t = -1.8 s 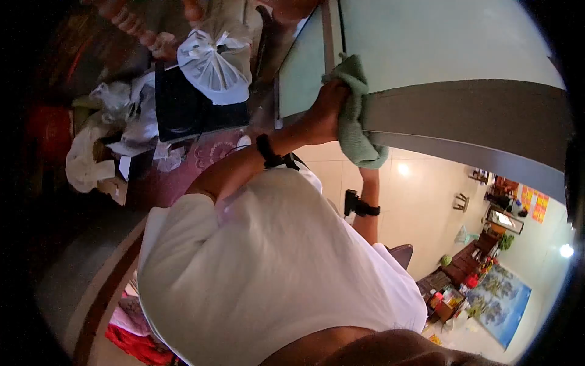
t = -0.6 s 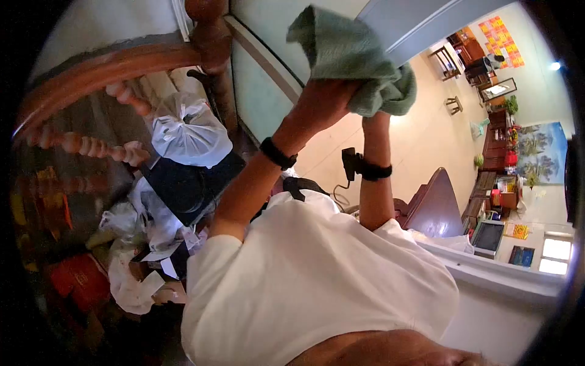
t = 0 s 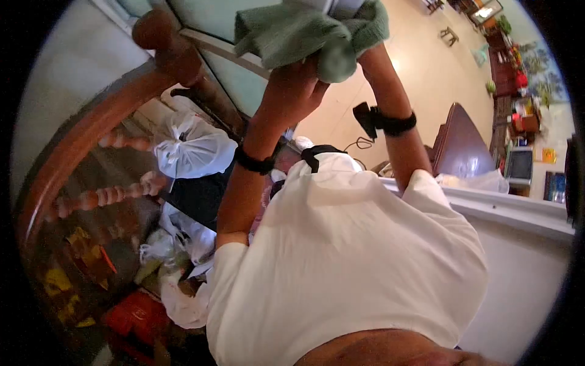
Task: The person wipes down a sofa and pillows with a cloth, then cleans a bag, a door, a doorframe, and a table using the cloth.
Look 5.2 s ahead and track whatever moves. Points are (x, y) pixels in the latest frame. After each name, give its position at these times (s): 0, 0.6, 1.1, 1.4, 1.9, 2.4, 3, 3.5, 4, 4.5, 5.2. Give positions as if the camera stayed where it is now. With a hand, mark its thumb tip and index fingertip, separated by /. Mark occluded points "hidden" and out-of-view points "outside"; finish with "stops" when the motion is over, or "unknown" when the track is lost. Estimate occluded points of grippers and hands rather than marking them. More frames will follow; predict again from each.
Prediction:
green cleaning cloth: (313, 37) (311, 75) (310, 79) (324, 73) (324, 79) (322, 71) (339, 67) (464, 185) (467, 225) (440, 200) (454, 210)
left hand: (325, 81)/(326, 59) (301, 87)/(270, 60) (310, 78)/(282, 50) (306, 86)/(281, 53) (296, 85)/(272, 58) (308, 81)/(280, 48) (340, 91)/(320, 72) (451, 152)/(460, 148) (478, 187)/(479, 190) (438, 179)/(449, 186) (450, 194)/(461, 192)
right hand: (328, 41)/(332, 22) (321, 71)/(316, 49) (322, 89)/(312, 77) (334, 81)/(329, 63) (321, 70)/(317, 57) (315, 62)/(317, 52) (337, 75)/(341, 60) (456, 182)/(470, 186) (444, 230)/(454, 239) (435, 207)/(446, 218) (451, 206)/(460, 221)

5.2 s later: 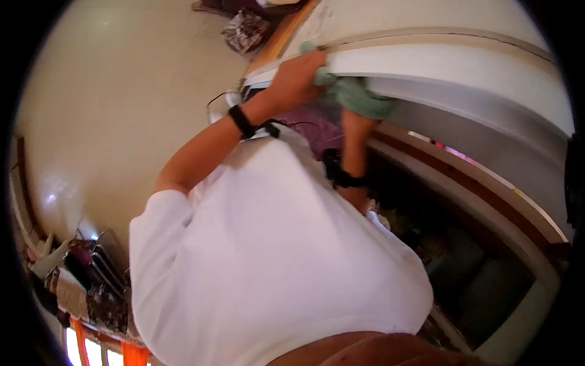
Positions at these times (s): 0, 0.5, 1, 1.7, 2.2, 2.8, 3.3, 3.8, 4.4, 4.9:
green cleaning cloth: (353, 91) (381, 108) (382, 111) (457, 135) (368, 104) (308, 93) (289, 93) (289, 90) (296, 92) (306, 86)
left hand: (324, 85)/(326, 64) (346, 94)/(347, 79) (344, 94)/(349, 79) (426, 106)/(443, 97) (329, 89)/(337, 81) (286, 94)/(282, 81) (272, 91)/(269, 88) (281, 96)/(287, 82) (270, 75)/(277, 68) (277, 59)/(294, 59)
right hand: (344, 87)/(369, 77) (352, 91)/(383, 83) (359, 90)/(387, 80) (396, 95)/(419, 81) (341, 83)/(360, 74) (306, 87)/(323, 79) (294, 81)/(303, 72) (292, 87)/(302, 73) (305, 96)/(317, 84) (314, 97)/(321, 83)

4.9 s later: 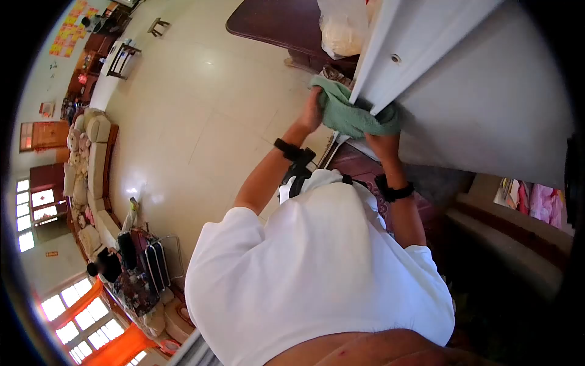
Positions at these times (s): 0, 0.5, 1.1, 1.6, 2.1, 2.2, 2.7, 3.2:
green cleaning cloth: (353, 113) (346, 134) (285, 69) (268, 39) (257, 7) (263, 9) (285, 32) (248, 14)
left hand: (321, 87)/(340, 89) (330, 130)/(341, 139) (266, 78)/(277, 83) (244, 43)/(238, 41) (239, 3)/outside (249, 7)/(250, 1) (268, 31)/(282, 26) (246, 11)/(253, 4)
right hand: (363, 126)/(369, 112) (345, 139)/(353, 125) (294, 60)/(304, 53) (283, 34)/(294, 23) (256, 19)/(253, 12) (263, 19)/(261, 13) (285, 39)/(297, 42) (238, 23)/(247, 20)

